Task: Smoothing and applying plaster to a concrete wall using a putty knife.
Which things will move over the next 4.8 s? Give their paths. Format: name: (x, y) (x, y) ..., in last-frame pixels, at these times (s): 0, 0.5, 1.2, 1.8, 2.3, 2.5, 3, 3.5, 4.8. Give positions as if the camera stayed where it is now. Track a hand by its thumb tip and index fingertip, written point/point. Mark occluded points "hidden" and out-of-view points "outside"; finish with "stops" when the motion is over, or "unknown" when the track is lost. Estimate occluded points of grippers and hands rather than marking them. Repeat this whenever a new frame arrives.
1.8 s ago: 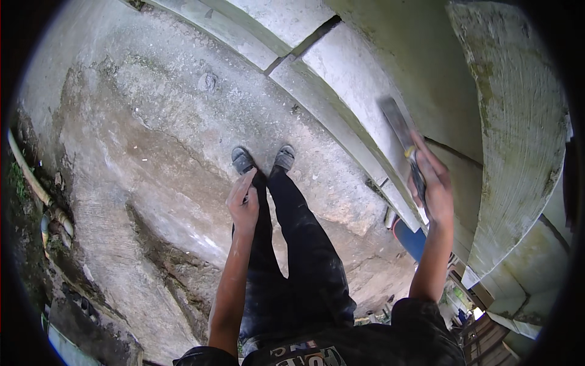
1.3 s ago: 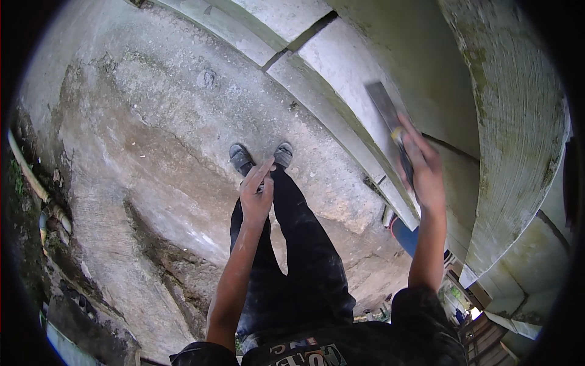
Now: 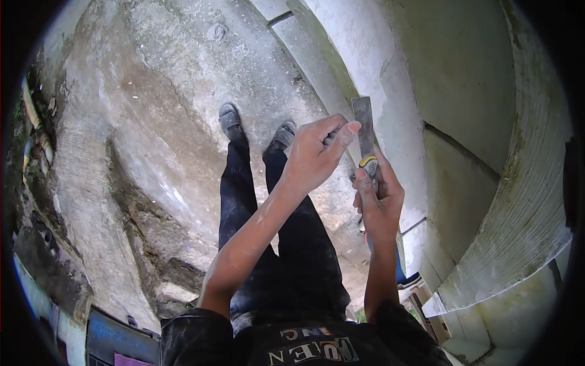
putty knife with black and yellow handle: (367, 155) (378, 171) (379, 177) (382, 178) (382, 176) (381, 167) (378, 163) (379, 179) (384, 184)
folded piece of sandpaper: (329, 139) (348, 144) (359, 156) (361, 155) (361, 152) (359, 141) (355, 136) (360, 154) (367, 159)
left hand: (353, 128)/(342, 140) (371, 130)/(355, 146) (372, 135)/(364, 145) (372, 137)/(367, 145) (371, 132)/(367, 141) (369, 128)/(365, 137) (367, 122)/(364, 130) (370, 132)/(364, 141) (374, 139)/(370, 148)
right hand: (355, 174)/(369, 150) (368, 187)/(383, 159) (371, 189)/(383, 164) (375, 192)/(385, 165) (375, 189)/(387, 161) (373, 187)/(385, 159) (370, 183)/(383, 156) (369, 192)/(383, 165) (375, 197)/(391, 168)

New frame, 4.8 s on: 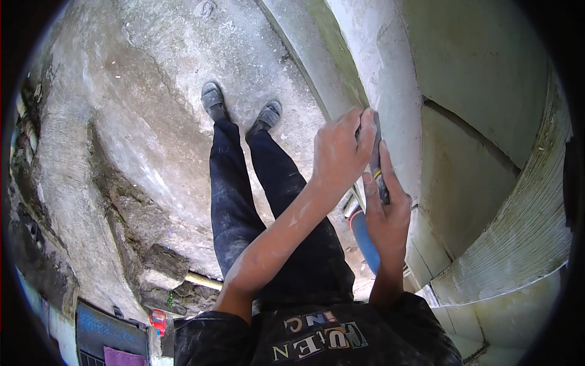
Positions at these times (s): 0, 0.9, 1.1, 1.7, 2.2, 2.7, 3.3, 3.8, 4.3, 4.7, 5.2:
putty knife with black and yellow handle: (376, 162) (373, 159) (374, 145) (381, 133) (374, 146) (378, 140) (374, 149) (367, 138) (366, 128) (368, 121) (365, 125)
folded piece of sandpaper: (357, 134) (353, 129) (353, 113) (361, 103) (352, 123) (358, 136) (356, 142) (347, 131) hidden hidden hidden
left hand: (366, 112)/(361, 122) (365, 105)/(358, 116) (366, 97)/(361, 109) (373, 95)/(370, 107) (371, 102)/(360, 123) (374, 117)/(364, 139) (373, 123)/(361, 145) (363, 122)/(350, 143) (361, 129)/(367, 107) (358, 121)/(373, 103) (355, 115)/(372, 100)
right hand: (365, 176)/(384, 145) (365, 171)/(383, 140) (364, 163)/(384, 132) (368, 150)/(385, 118) (365, 163)/(381, 128) (369, 161)/(384, 121) (367, 165)/(385, 126) (358, 154)/(372, 105) (374, 145)/(375, 109) (373, 146)/(371, 113) (370, 137)/(370, 109)

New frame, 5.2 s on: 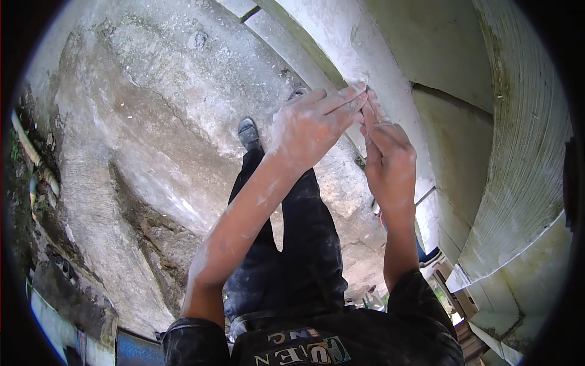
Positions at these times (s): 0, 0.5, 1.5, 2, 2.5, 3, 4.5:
putty knife with black and yellow handle: (363, 121) (361, 90) (354, 95) (351, 64) (354, 92) (354, 71) (355, 85)
left hand: (352, 114)/(363, 97) (351, 87)/(360, 69) (350, 85)/(354, 66) (348, 66)/(349, 49) (352, 83)/(353, 62) (350, 75)/(349, 53) (346, 74)/(356, 55)
right hand: (370, 131)/(364, 106) (372, 107)/(365, 80) (367, 108)/(360, 79) (368, 83)/(358, 56) (368, 100)/(359, 71) (370, 94)/(360, 61) (366, 96)/(358, 69)

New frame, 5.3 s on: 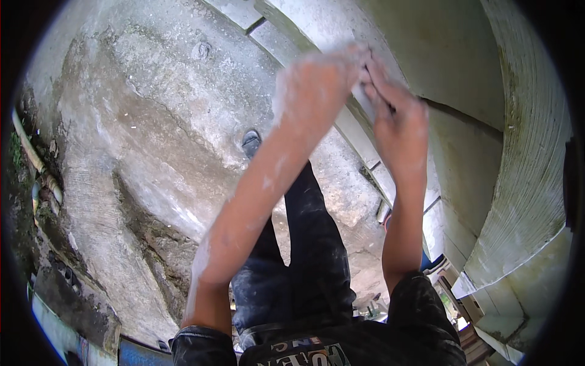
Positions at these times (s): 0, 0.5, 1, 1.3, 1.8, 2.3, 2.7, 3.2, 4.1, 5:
putty knife with black and yellow handle: (365, 81) (365, 86) (368, 112) (365, 114) (373, 92) (372, 93) (370, 106) (374, 82) (365, 119) (361, 126)
folded piece of sandpaper: (272, 107) (269, 95) (275, 118) (274, 122) (280, 100) (279, 103) (279, 116) (282, 96) (284, 120) (278, 139)
left hand: (356, 82)/(367, 63) (354, 78)/(356, 72) (361, 104)/(360, 97) (358, 105)/(360, 100) (359, 88)/(363, 87) (356, 86)/(363, 81) (355, 97)/(361, 91) (358, 78)/(361, 73) (348, 117)/(355, 97) (346, 135)/(356, 111)
right hand: (376, 98)/(369, 67) (379, 105)/(372, 75) (379, 130)/(373, 97) (379, 125)/(371, 94) (382, 110)/(375, 79) (385, 108)/(376, 75) (386, 115)/(375, 84) (385, 100)/(375, 72) (366, 139)/(365, 104) (358, 141)/(365, 110)

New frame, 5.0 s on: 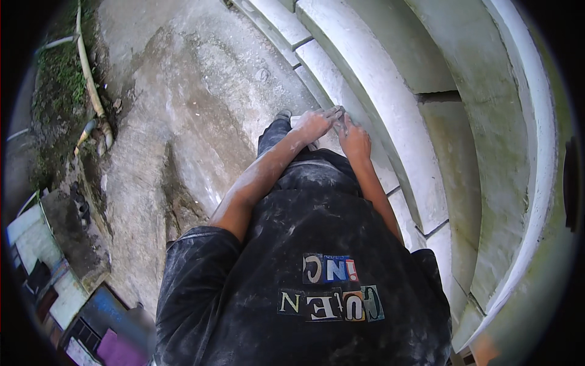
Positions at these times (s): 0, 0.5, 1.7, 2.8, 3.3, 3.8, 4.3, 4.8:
putty knife with black and yellow handle: (343, 123) (340, 123) (341, 107) (343, 99) (344, 99) (342, 104) (345, 97) (346, 89)
folded piece of sandpaper: (297, 122) (296, 110) (298, 97) (300, 88) (300, 89) (299, 92) (304, 86) (304, 74)
left hand: (334, 126)/(341, 113) (329, 118)/(339, 112) (328, 104)/(331, 104) (332, 96)/(331, 96) (332, 94)/(333, 95) (332, 97)/(332, 98) (336, 94)/(335, 93) (336, 86)/(337, 85)
right hand: (340, 130)/(347, 115) (337, 125)/(346, 113) (338, 113)/(345, 102) (339, 101)/(346, 92) (341, 100)/(348, 91) (337, 104)/(343, 98) (340, 96)/(347, 92) (340, 90)/(345, 88)

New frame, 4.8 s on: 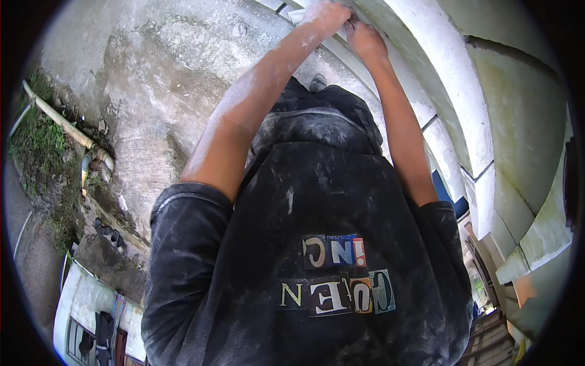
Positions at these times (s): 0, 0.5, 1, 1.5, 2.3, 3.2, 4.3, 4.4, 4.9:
putty knife with black and yellow handle: (352, 24) (350, 36) (357, 36) (350, 18) (355, 24) (348, 16) (344, 14) (342, 22) (344, 26)
folded piece of sandpaper: (297, 16) (295, 28) (301, 46) (295, 31) (291, 44) (293, 43) (290, 49) (285, 50) (275, 57)
left hand: (340, 22)/(339, 21) (336, 28)/(336, 27) (340, 40)/(342, 37) (335, 31)/(334, 31) (329, 41)/(330, 38) (332, 38)/(335, 34) (331, 43)/(336, 40) (328, 41)/(332, 38) (314, 42)/(315, 39)
right hand: (345, 26)/(349, 23) (344, 31)/(348, 22) (353, 34)/(356, 20) (351, 24)/(350, 11) (350, 22)/(345, 6) (348, 22)/(344, 8) (341, 20)/(344, 9) (339, 25)/(342, 13) (341, 28)/(346, 21)

